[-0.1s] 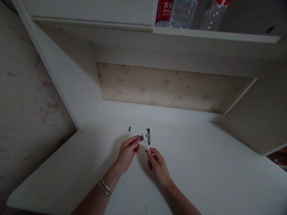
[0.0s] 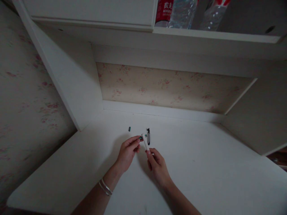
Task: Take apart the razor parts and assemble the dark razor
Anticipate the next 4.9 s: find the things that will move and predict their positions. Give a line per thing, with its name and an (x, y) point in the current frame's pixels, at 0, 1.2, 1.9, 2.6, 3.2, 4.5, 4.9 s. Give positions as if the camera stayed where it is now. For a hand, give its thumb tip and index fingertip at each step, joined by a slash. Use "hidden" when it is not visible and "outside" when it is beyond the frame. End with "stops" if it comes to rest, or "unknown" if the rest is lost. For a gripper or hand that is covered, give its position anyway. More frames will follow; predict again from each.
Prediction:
left hand: (140, 140)/(141, 137) (141, 141)/(142, 139) (142, 142)/(143, 141) (142, 143)/(144, 143) (142, 143)/(143, 140) stops

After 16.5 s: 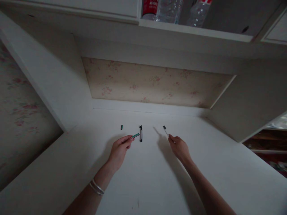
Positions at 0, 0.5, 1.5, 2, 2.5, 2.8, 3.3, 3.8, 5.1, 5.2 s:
white toothbrush with dark bristles: (169, 137) (176, 136) (178, 141) stops
green razor cartridge: (135, 136) (137, 137) (140, 141) (177, 133) (182, 138) stops
short green razor cartridge: (122, 127) (122, 127) (122, 127) (122, 127) (122, 127) (122, 127) (122, 126) (122, 126) (136, 139) (136, 140)
dark razor handle: (141, 134) (141, 134) (141, 134) (141, 134) (141, 134) (141, 134) (141, 134) (144, 130) (143, 152) (143, 153)
left hand: (133, 139)/(133, 136) (134, 140)/(134, 137) (138, 142)/(139, 140) (139, 143)/(141, 144) (140, 144)/(141, 146) (138, 143)/(140, 145) (123, 128)/(125, 124) (125, 129)/(125, 127) (133, 142)/(135, 136) (133, 142)/(137, 137)
right hand: (170, 138)/(167, 136) (177, 138)/(176, 139) (145, 144)/(142, 141) (178, 136)/(178, 136) (183, 140)/(184, 141) (185, 137)/(184, 139) (146, 133)/(148, 130) (144, 132)/(142, 130) (142, 144)/(140, 152) (142, 145)/(139, 153)

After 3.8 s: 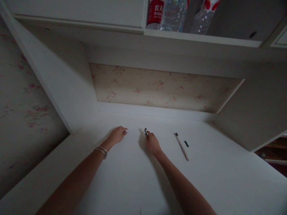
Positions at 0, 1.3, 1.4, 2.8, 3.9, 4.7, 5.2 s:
short green razor cartridge: (126, 130) (139, 144) (139, 145) (141, 147) stops
dark razor handle: (147, 134) (146, 159) stops
left hand: (128, 133)/(129, 130) (135, 147)/(138, 141) (136, 147)/(139, 142) (137, 153)/(139, 145) stops
right hand: (147, 137)/(145, 134) (145, 150)/(142, 158) (144, 150)/(142, 158) (144, 152)/(143, 161) (146, 151)/(145, 164) stops

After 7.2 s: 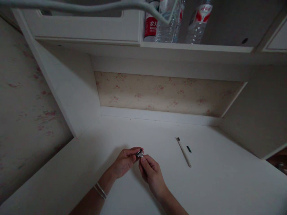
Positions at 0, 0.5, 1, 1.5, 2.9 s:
short green razor cartridge: (139, 153) (138, 154) (138, 154) (140, 148) (161, 134)
dark razor handle: (143, 161) (144, 168) (144, 169) (146, 164) (165, 144)
left hand: (135, 158)/(138, 150) (134, 158)/(138, 152) (134, 157)/(138, 151) (137, 151)/(138, 145) (140, 151)/(140, 147)
right hand: (141, 157)/(140, 166) (143, 156)/(139, 166) (143, 156)/(138, 167) (143, 154)/(138, 152) (163, 145)/(163, 142)

